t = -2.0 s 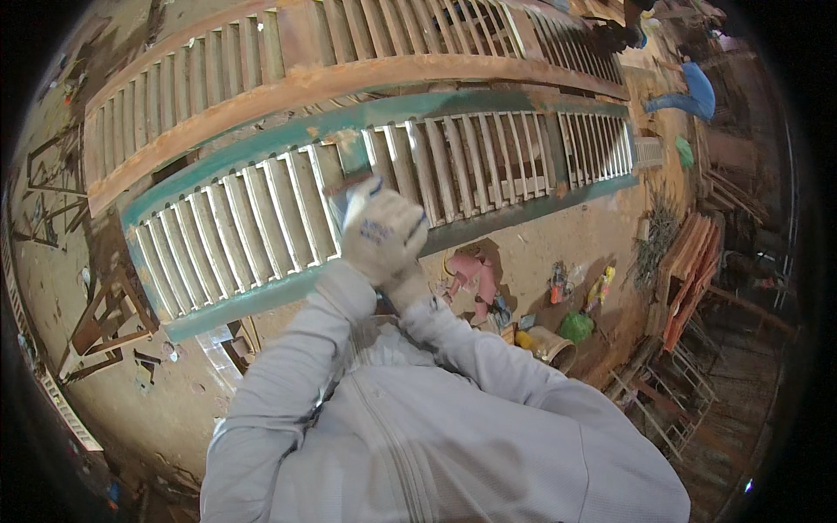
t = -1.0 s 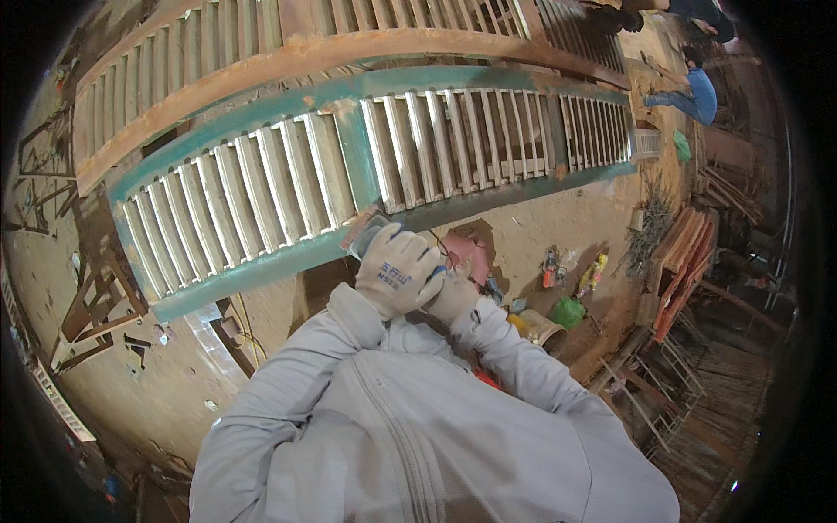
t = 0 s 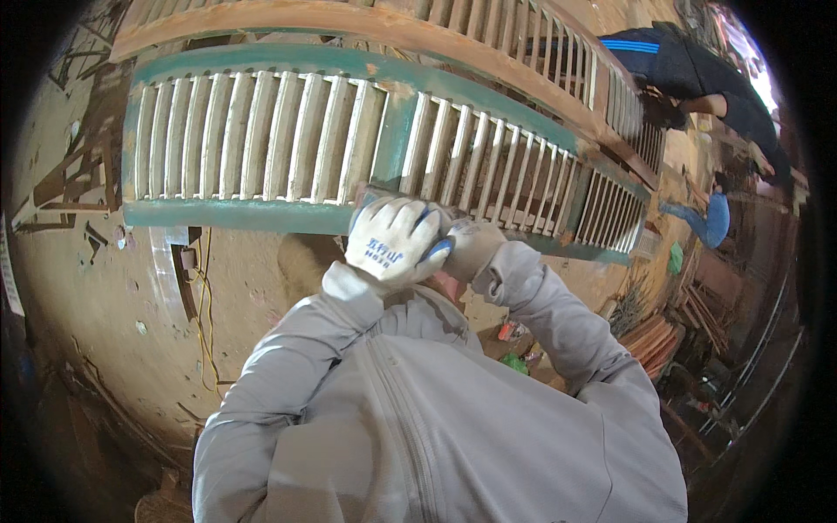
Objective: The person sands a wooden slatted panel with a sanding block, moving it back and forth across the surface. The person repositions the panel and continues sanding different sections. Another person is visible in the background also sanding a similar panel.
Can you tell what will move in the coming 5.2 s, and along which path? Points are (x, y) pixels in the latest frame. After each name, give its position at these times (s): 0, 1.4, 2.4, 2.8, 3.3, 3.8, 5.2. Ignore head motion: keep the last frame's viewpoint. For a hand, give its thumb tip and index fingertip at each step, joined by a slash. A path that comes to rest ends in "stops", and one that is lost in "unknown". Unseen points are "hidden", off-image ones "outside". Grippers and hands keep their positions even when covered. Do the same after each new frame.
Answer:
blue electric sander: (392, 213) (400, 192) (407, 168) (415, 90) (402, 72) (379, 124) (373, 213)
left hand: (442, 249)/(438, 212) (476, 213)/(460, 183) (482, 169)/(468, 147) (497, 78)/(476, 51) (468, 78)/(458, 36) (445, 139)/(435, 100) (436, 255)/(445, 221)
right hand: (433, 262)/(428, 237) (472, 227)/(464, 202) (478, 182)/(479, 166) (492, 80)/(492, 67) (466, 32)/(423, 30) (432, 85)/(391, 94) (444, 257)/(431, 243)

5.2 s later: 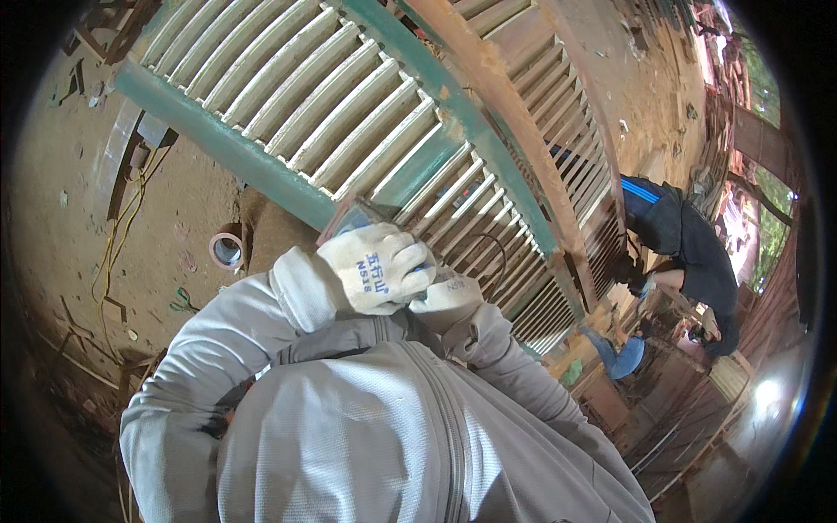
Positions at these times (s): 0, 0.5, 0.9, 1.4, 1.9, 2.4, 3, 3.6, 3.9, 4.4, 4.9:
blue electric sander: (364, 228) (368, 249) (355, 235) (403, 208) (476, 127) (523, 165) (478, 116) (478, 109) (491, 123) (507, 153) (492, 124)
left hand: (408, 300)/(437, 275) (409, 313)/(437, 287) (399, 309)/(424, 282) (436, 281)/(472, 253) (527, 181)/(550, 149) (520, 181)/(550, 145) (526, 165)/(551, 128) (512, 143)/(541, 110) (519, 147)/(547, 111) (363, 128)/(313, 90) (220, 156)/(243, 151)
right hand: (406, 301)/(398, 282) (410, 313)/(409, 290) (396, 308)/(394, 290) (440, 279)/(444, 261) (528, 184)/(534, 173) (525, 185)/(533, 176) (530, 164)/(534, 156) (511, 144)/(516, 135) (523, 148)/(527, 140) (531, 189)/(544, 169) (515, 163)/(532, 148)

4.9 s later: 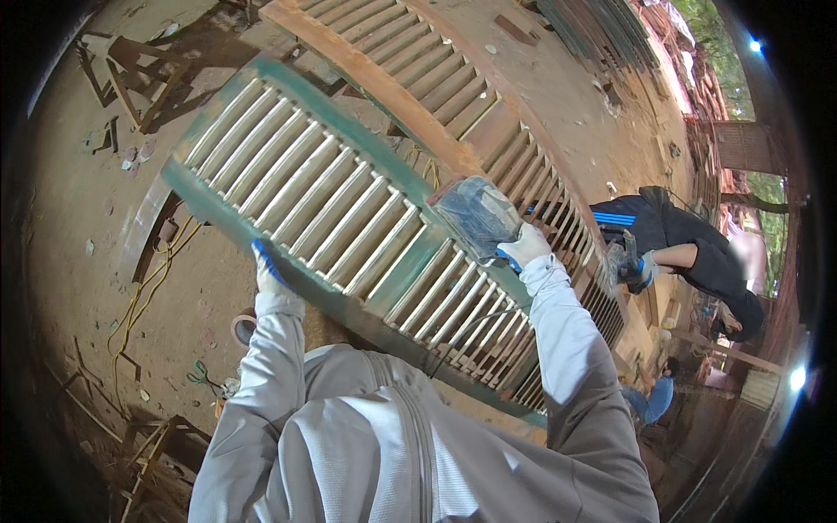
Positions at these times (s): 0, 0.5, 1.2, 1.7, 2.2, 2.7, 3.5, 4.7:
blue electric sander: (477, 217) (416, 182) (431, 201) (446, 213) (420, 187) (400, 171) (368, 135) (365, 127)
left hand: (257, 241)/(275, 239) (284, 182)/(262, 161) (480, 178)/(462, 172) (492, 192)/(475, 183) (464, 154)/(448, 146) (433, 128)/(416, 122) (379, 89)/(372, 88) (393, 79)/(389, 77)
right hand: (499, 248)/(514, 233) (441, 211)/(451, 197) (435, 222)/(450, 198) (442, 226)/(459, 206) (439, 192)/(442, 183) (428, 182)/(425, 174) (391, 151)/(395, 151) (368, 132)/(389, 122)

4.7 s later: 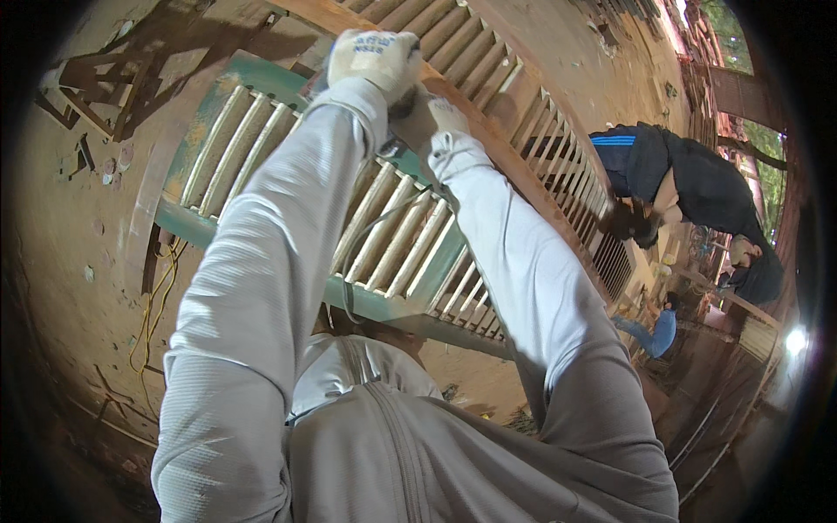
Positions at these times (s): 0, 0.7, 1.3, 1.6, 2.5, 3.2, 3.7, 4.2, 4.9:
blue electric sander: (388, 107) (456, 153) (289, 60) (263, 52) (445, 154) (340, 87) (342, 93) (450, 153) (426, 146)
left hand: (421, 54)/(410, 49) (518, 147)/(507, 142) outside outside (509, 146)/(496, 146) (351, 28)/(341, 25) (357, 32)/(347, 27) (509, 141)/(497, 137) (450, 97)/(437, 90)
right hand: (391, 112)/(410, 97) (473, 187)/(483, 178) (323, 44)/(330, 43) (294, 36)/(301, 37) (464, 189)/(476, 171) (360, 80)/(359, 69) (357, 86)/(361, 75) (470, 179)/(478, 167) (431, 138)/(437, 124)

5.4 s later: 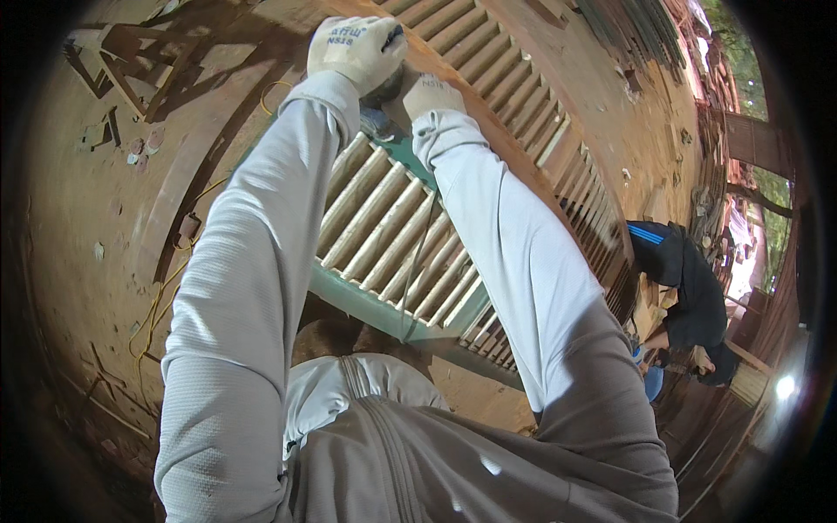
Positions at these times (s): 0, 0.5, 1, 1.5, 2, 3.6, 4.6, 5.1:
blue electric sander: (379, 94) (290, 80) (211, 189) (271, 109) (281, 99) (242, 143) (271, 108) (213, 186)
left hand: (404, 40)/(393, 31) (296, 63)/(275, 35) (217, 198)/(184, 168) (278, 99)/(251, 70) (293, 87)/(258, 67) (251, 138)/(222, 109) (280, 102)/(253, 65) (218, 184)/(190, 152)
right hand: (411, 87)/(409, 82) (307, 61)/(307, 45) (216, 162)/(213, 154) (283, 73)/(278, 71) (288, 64)/(274, 59) (252, 106)/(245, 101) (278, 66)/(278, 65) (217, 147)/(211, 140)

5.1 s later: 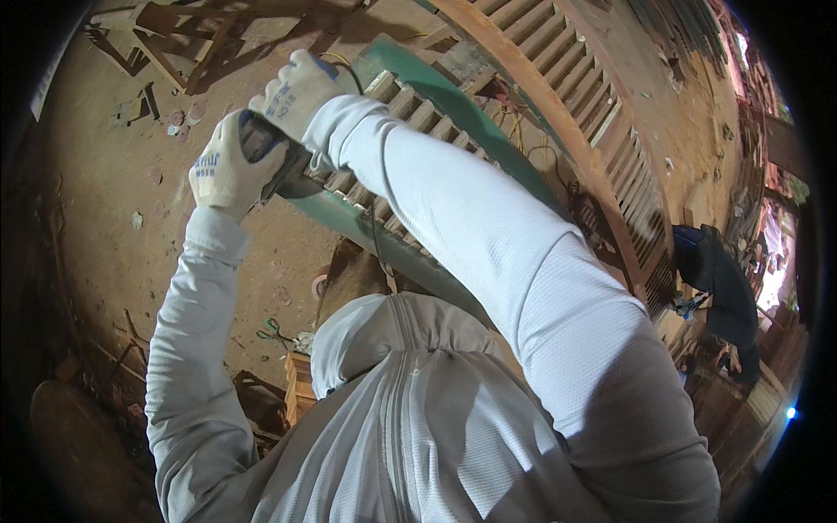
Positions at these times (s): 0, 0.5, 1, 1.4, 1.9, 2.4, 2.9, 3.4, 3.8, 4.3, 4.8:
blue electric sander: (272, 149) (271, 164) (314, 100) (290, 134) (307, 107) (368, 51) (323, 78) (256, 178) (279, 138) (348, 51) (284, 131)
left hand: (279, 146)/(247, 117) (286, 163)/(247, 135) (332, 101)/(294, 80) (307, 131)/(268, 106) (323, 105)/(284, 78) (384, 44)/(351, 10) (335, 71)/(306, 37) (268, 179)/(230, 146) (289, 134)/(255, 102) (359, 42)/(329, 5) (296, 126)/(262, 94)
right hand: (275, 112)/(268, 105) (274, 133)/(266, 129) (319, 74)/(305, 68) (296, 101)/(284, 95) (312, 75)/(301, 72) (371, 13)/(367, 14) (329, 43)/(319, 34) (258, 145)/(254, 139) (281, 99)/(277, 97) (352, 12)/(349, 12) (289, 90)/(284, 85)

